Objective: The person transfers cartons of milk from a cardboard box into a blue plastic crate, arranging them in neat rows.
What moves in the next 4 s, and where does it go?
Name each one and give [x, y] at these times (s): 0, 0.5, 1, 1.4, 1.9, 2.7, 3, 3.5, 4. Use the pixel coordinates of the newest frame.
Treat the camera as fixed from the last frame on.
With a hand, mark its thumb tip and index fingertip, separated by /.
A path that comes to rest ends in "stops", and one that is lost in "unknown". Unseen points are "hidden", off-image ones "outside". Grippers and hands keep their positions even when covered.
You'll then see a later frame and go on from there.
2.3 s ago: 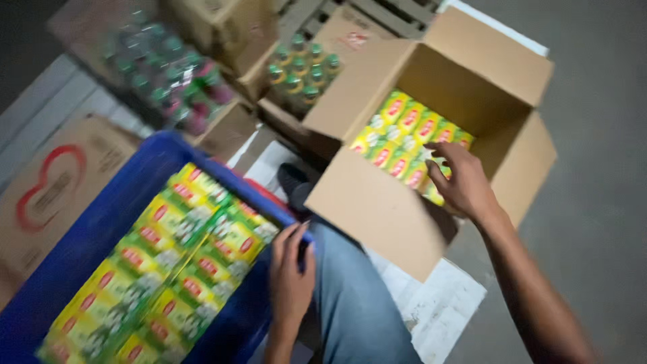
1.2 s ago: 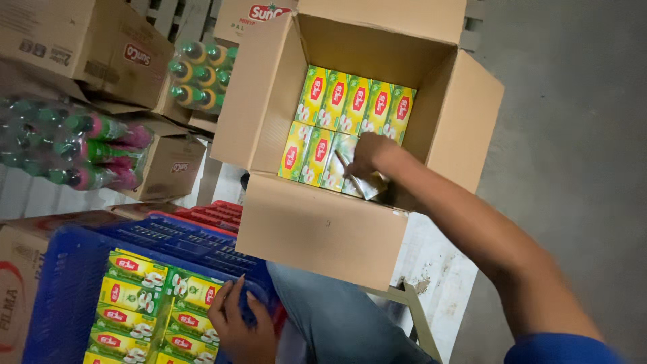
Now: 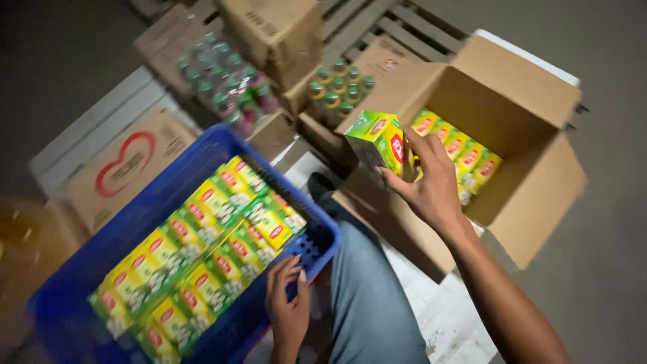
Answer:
yellow-green carton: [382, 145] [286, 249] [256, 270] [251, 262] [261, 239] [269, 239] [261, 239] [253, 239] [251, 240]
left hand: [301, 274]/[299, 256] [273, 294]/[268, 275] [255, 279]/[239, 268] [252, 263]/[235, 257] [260, 240]/[248, 238] [273, 237]/[258, 237] [273, 245]/[246, 236] [271, 260]/[244, 239] [271, 252]/[242, 239]
right hand: [384, 169]/[403, 130] [291, 246]/[290, 228] [262, 259]/[269, 247] [291, 258]/[280, 234] [291, 258]/[284, 230] [287, 258]/[283, 230] [290, 256]/[284, 230] [283, 256]/[278, 232] [280, 256]/[274, 232]

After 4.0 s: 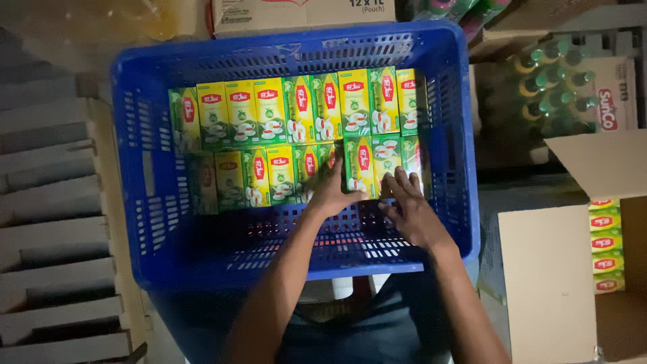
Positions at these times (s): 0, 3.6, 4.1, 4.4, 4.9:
yellow-green carton: [360, 167] [322, 175] stops
yellow-green carton: [606, 244] [606, 244] [608, 257] [603, 257] [644, 261]
right hand: [381, 208]/[386, 176] [614, 239]/[646, 265] [609, 243]/[641, 272] [619, 242]/[633, 270] outside

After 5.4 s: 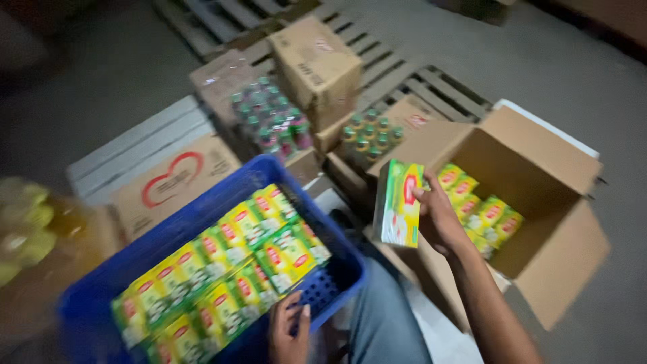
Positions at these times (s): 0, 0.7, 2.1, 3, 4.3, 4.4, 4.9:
yellow-green carton: [400, 203] [254, 318] [264, 280] [251, 282] [262, 279] [262, 279] [256, 281]
left hand: [305, 307]/[297, 294] [244, 325]/[239, 331] [261, 276]/[248, 277] [241, 275]/[227, 278] [270, 304]/[246, 288] [270, 303]/[245, 288] [261, 298]/[239, 287]
right hand: [412, 190]/[416, 179] [244, 305]/[245, 282] [258, 278]/[258, 266] [263, 287]/[262, 269] [288, 279]/[268, 255] [292, 278]/[269, 256] [298, 273]/[260, 259]

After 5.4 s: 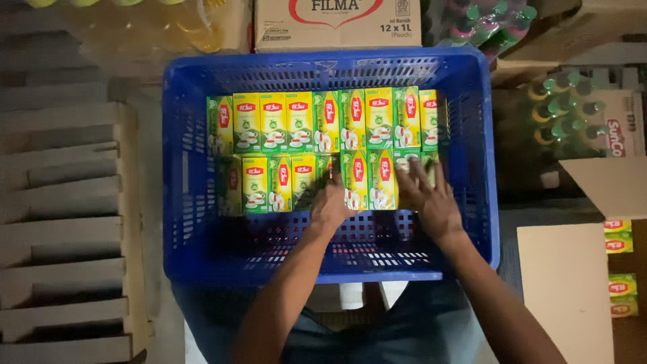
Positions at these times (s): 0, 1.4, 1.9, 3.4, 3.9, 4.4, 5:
yellow-green carton: [354, 180] [352, 184] [428, 181] stops
yellow-green carton: hidden hidden hidden [595, 238] [559, 197] [622, 205] outside
left hand: [354, 212]/[340, 185] [351, 185]/[332, 165] [428, 227]/[421, 226] [479, 241]/[488, 230] [463, 264]/[469, 250] [465, 263]/[471, 249] [448, 258]/[455, 246]
right hand: [423, 204]/[399, 169] [424, 215]/[421, 166] [507, 254]/[506, 254] [591, 240]/[618, 229] [552, 205]/[568, 176] [631, 231]/outside outside

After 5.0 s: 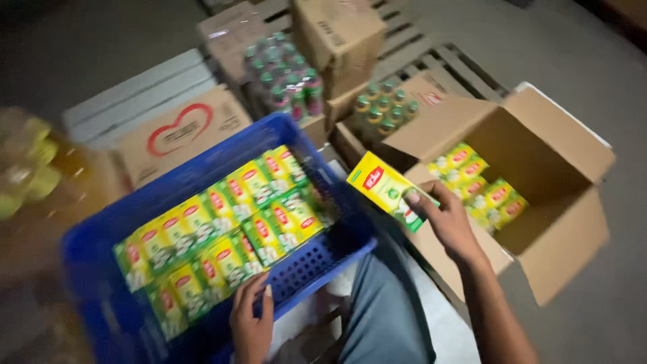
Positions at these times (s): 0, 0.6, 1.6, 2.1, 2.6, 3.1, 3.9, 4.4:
yellow-green carton: [389, 190] [252, 266] [237, 248] [244, 246] [252, 247] [230, 249] [238, 246] [236, 248]
left hand: [266, 289]/[267, 275] [252, 293]/[245, 276] [247, 243]/[244, 258] [252, 240]/[250, 247] [258, 240]/[250, 243] [261, 273]/[218, 233] [261, 262]/[232, 224] [265, 274]/[234, 229]
right hand: [411, 196]/[415, 201] [284, 264]/[280, 262] [267, 257]/[264, 239] [284, 275]/[265, 248] [285, 277]/[267, 247] [282, 276]/[264, 251] [282, 272]/[263, 249] [278, 275]/[262, 252]

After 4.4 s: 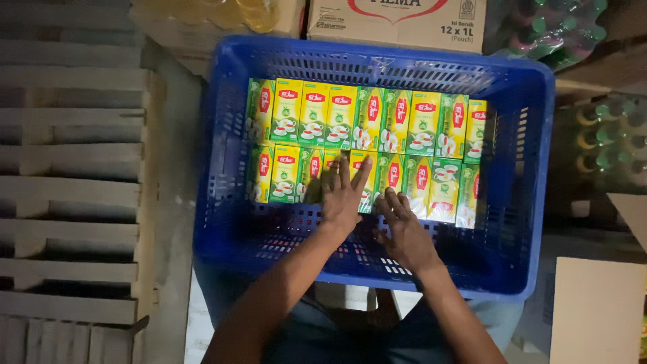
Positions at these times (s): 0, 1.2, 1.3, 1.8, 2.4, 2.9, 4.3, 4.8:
yellow-green carton: [362, 181] [334, 167] stops
yellow-green carton: outside outside outside [624, 293] [618, 311] [644, 311] [335, 200] [276, 201]
left hand: [357, 217]/[370, 157] [568, 321]/[579, 308] [548, 321]/[559, 306] [438, 281]/[442, 266] [407, 234]/[415, 234] [425, 255]/[441, 242] [301, 220]/[298, 214] [272, 193]/[257, 171]
right hand: [376, 235]/[377, 200] outside outside [615, 280]/[638, 300] [618, 291]/[602, 322] [641, 296]/[633, 328] [346, 202]/[356, 187] [281, 194]/[291, 181]

